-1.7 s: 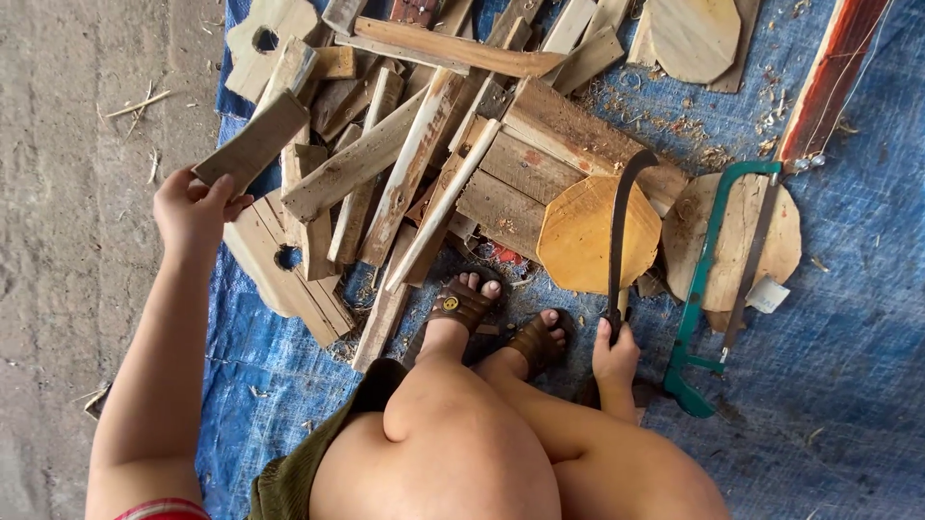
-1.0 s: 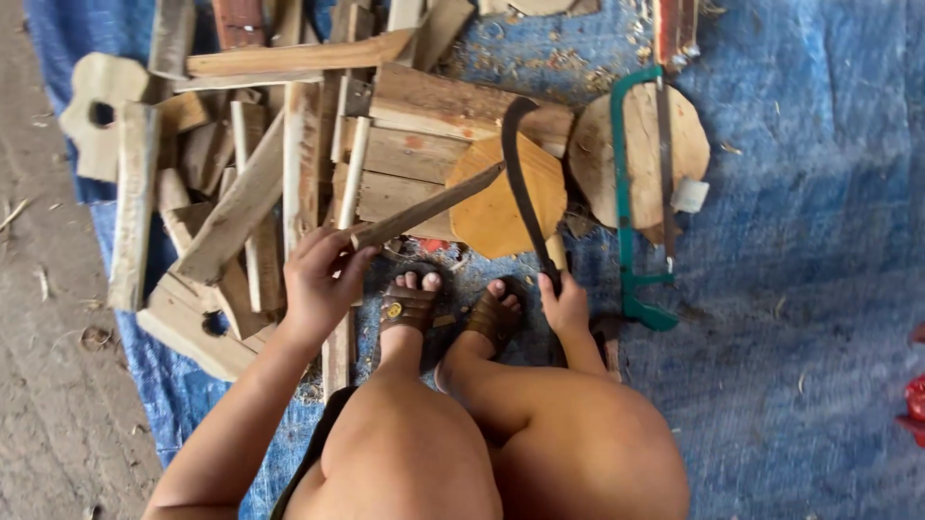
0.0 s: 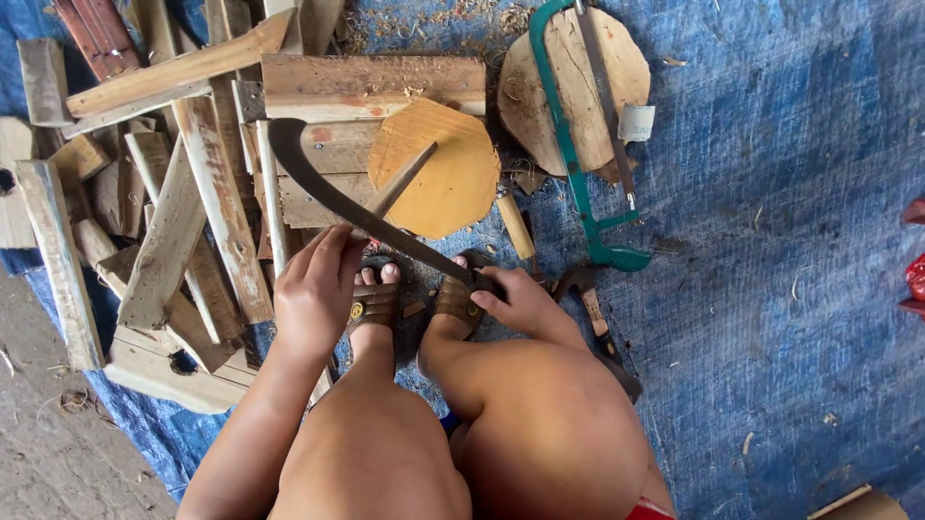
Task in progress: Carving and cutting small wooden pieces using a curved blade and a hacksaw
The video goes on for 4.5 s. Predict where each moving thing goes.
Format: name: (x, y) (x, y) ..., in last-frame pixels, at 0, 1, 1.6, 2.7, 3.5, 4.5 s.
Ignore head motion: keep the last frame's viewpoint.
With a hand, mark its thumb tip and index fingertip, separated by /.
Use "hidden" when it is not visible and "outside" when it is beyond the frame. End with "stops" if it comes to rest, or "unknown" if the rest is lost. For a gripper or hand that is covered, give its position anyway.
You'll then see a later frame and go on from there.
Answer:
curved dark billhook blade: (379, 228) (389, 219) (395, 208) (394, 209) (371, 216) (401, 199)
short flat brown wooden slat: (397, 185) (402, 181) (393, 193) (376, 218) (382, 218) (353, 223)
left hand: (361, 238)/(349, 225) (364, 243)/(359, 227) (361, 244)/(354, 230) (343, 243)/(340, 249) (356, 248)/(348, 266) (298, 248)/(288, 227)
right hand: (475, 285)/(478, 270) (470, 283)/(469, 276) (476, 280)/(481, 270) (460, 272)/(465, 266) (453, 281)/(456, 301) (470, 266)/(474, 260)

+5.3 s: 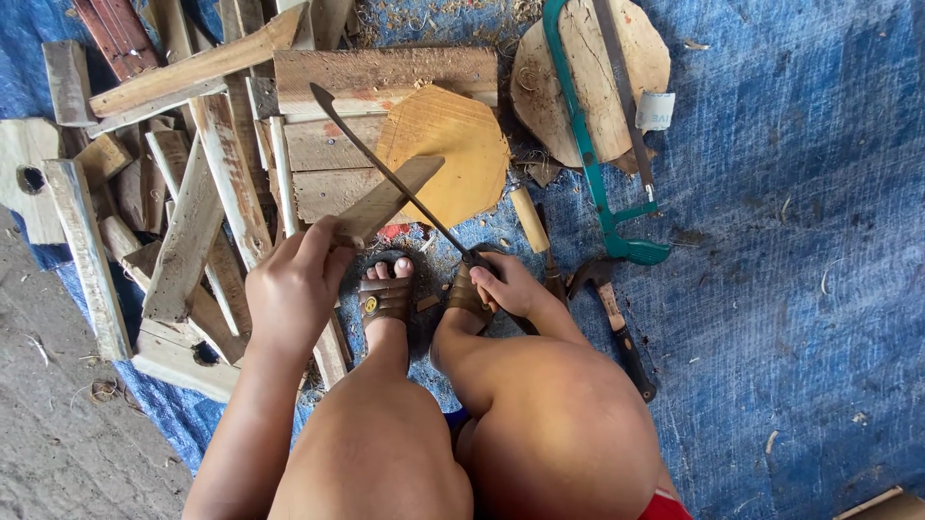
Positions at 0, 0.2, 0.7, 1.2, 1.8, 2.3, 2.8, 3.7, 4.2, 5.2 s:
curved dark billhook blade: (400, 186) (401, 186) (381, 183) (346, 210) (365, 206) (390, 200) (399, 194) (415, 185) (376, 215) (336, 248)
short flat brown wooden slat: (387, 199) (385, 198) (384, 179) (378, 201) (396, 199) (401, 209) (397, 217) (382, 226) (385, 223) (388, 220)
left hand: (353, 247)/(331, 224) (349, 235)/(326, 217) (358, 224)/(339, 212) (354, 229)/(361, 242) (360, 229)/(368, 253) (372, 243)/(375, 267) (373, 256)/(364, 285) (344, 269)/(344, 291) (346, 269)/(345, 297) (348, 272)/(351, 286)
right hand: (473, 267)/(470, 281) (472, 266)/(472, 282) (468, 268)/(466, 269) (455, 277)/(458, 281) (465, 278)/(474, 304) (474, 282)/(473, 297) (472, 268)/(473, 263) (475, 248)/(481, 263) (462, 272)/(463, 269) (457, 299)/(464, 291)

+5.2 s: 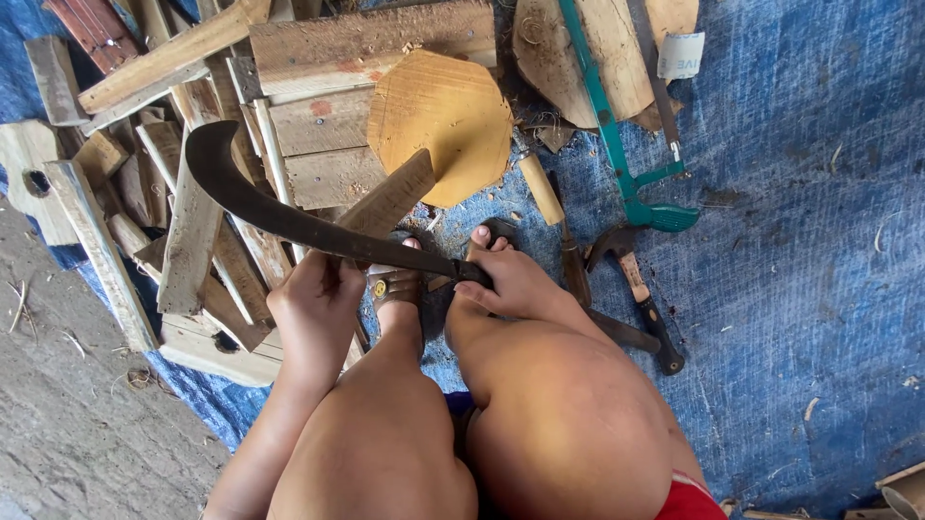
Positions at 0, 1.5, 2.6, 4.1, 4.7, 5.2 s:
curved dark billhook blade: (330, 238) (351, 168) (407, 164) (441, 150) (434, 147) (429, 150)
short flat brown wooden slat: (379, 207) (375, 212) (177, 215) (238, 187) stops
thick pale wooden slat with a dark streak: (127, 237) (127, 237) (127, 237) (127, 237) (134, 277) (50, 309)
left hand: (341, 265)/(346, 278) (345, 261)/(339, 293) (188, 285)/(186, 295) (209, 306)/(209, 309) (203, 310)/(217, 322) (123, 344)/(123, 341)
right hand: (459, 285)/(469, 274) (454, 232)/(464, 240) (467, 223)/(481, 234) (487, 214)/(492, 232) (482, 214)/(489, 232) (478, 218)/(486, 232)

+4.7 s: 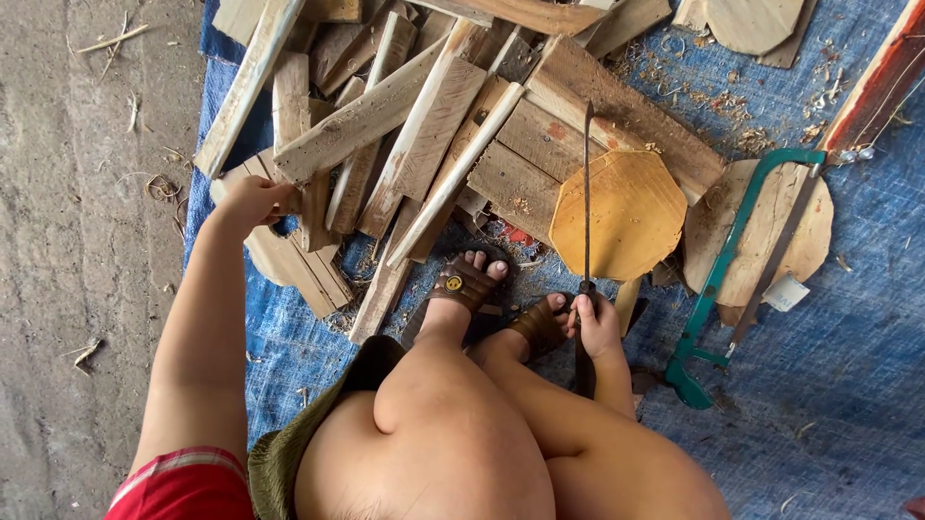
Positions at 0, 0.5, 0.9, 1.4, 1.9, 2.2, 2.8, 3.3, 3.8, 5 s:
curved dark billhook blade: (587, 217) (584, 216) (582, 215) (577, 217) (597, 212) (540, 216) (533, 215) (585, 211) (549, 213) (569, 213)
thick pale wooden slat with a dark streak: (291, 123) (254, 111) (239, 76) (362, 106) (609, 215) (640, 237) (653, 239) (667, 260) (671, 262) (670, 267)
left hand: (289, 182)/(284, 198) (236, 169)/(229, 164) (179, 161)/(173, 145) (274, 161)/(256, 133) (508, 244)/(502, 217) (549, 258)/(542, 228) (551, 258)/(543, 228) (567, 265)/(556, 236) (574, 263)/(554, 234) (580, 275)/(561, 245)
right hand: (583, 293)/(573, 308) (581, 294)/(573, 307) (581, 294)/(574, 309) (579, 297)/(574, 310) (592, 312)/(578, 321) (575, 329)/(563, 339) (579, 328)/(573, 317) (596, 311)/(582, 321) (588, 329)/(578, 322) (583, 326)/(568, 345)

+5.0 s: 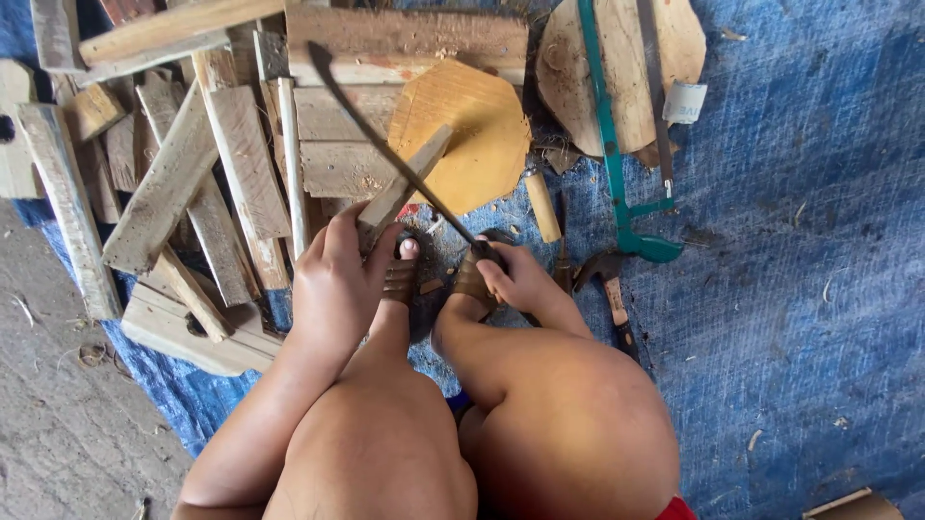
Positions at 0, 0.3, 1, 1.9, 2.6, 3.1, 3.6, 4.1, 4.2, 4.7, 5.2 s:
curved dark billhook blade: (402, 165) (397, 165) (440, 150) (429, 157) (452, 150) (444, 157) (372, 206) (375, 201) (373, 200) (373, 195) (400, 177)
thick pale wooden slat with a dark streak: (403, 182) (404, 181) (412, 183) (423, 188) (426, 195) (426, 204) (428, 198) (421, 173) (419, 173) (414, 166) (404, 179)
left hand: (399, 226)/(361, 210) (402, 223)/(363, 206) (402, 231)/(369, 210) (398, 238)/(376, 214) (406, 240)/(388, 217) (411, 259)/(401, 230) (414, 252)/(386, 234) (395, 245)/(363, 250) (398, 247)/(366, 251) (400, 249)/(360, 251) (398, 256)/(356, 262)
right hand: (479, 258)/(483, 281) (475, 261)/(483, 282) (495, 237)/(493, 250) (485, 247)/(484, 264) (502, 234)/(501, 251) (492, 236)/(492, 244) (483, 281)/(493, 297) (475, 272)/(478, 269) (476, 267)/(479, 271) (475, 265)/(480, 254) (483, 260)/(491, 264)

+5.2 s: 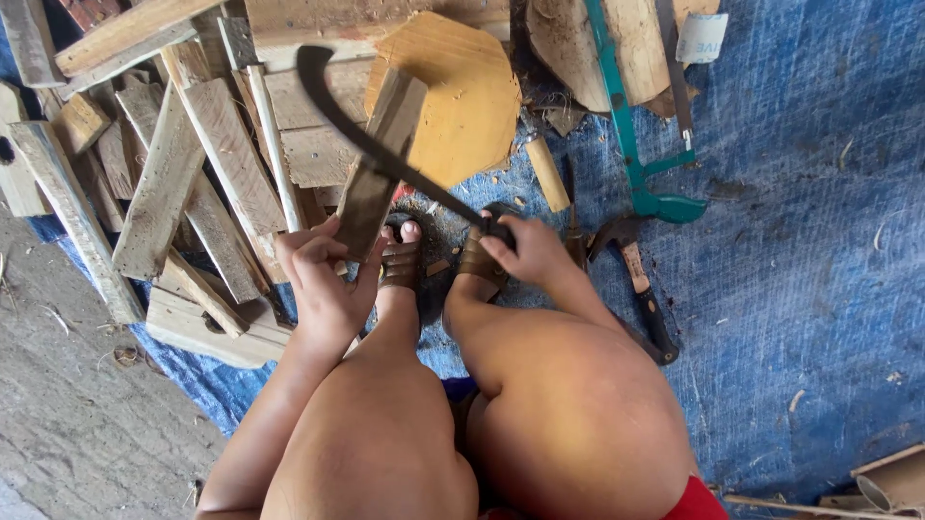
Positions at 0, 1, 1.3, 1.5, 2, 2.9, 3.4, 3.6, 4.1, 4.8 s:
curved dark billhook blade: (387, 157) (369, 171) (395, 151) (392, 159) (354, 208) (354, 197) (405, 158) (392, 169) (395, 170) (415, 161)
thick pale wooden slat with a dark streak: (380, 162) (376, 152) (372, 157) (370, 165) (371, 180) (370, 185) (381, 190) (383, 186) (382, 190) (388, 205)
left hand: (383, 244)/(337, 255) (373, 238)/(326, 242) (375, 242)/(330, 247) (374, 247)/(327, 253) (355, 259)/(313, 233) (329, 241)/(295, 209) (345, 243)/(325, 221) (342, 240)/(320, 214) (348, 237)/(334, 214) (353, 266)/(363, 265)
right hand: (483, 238)/(494, 240) (473, 239)/(481, 231) (474, 223)/(487, 234) (483, 233)/(499, 220) (478, 267)/(490, 267) (475, 265)/(487, 267) (489, 240)/(493, 240) (488, 252)/(492, 261) (489, 254)/(493, 262) (492, 226)/(499, 218)

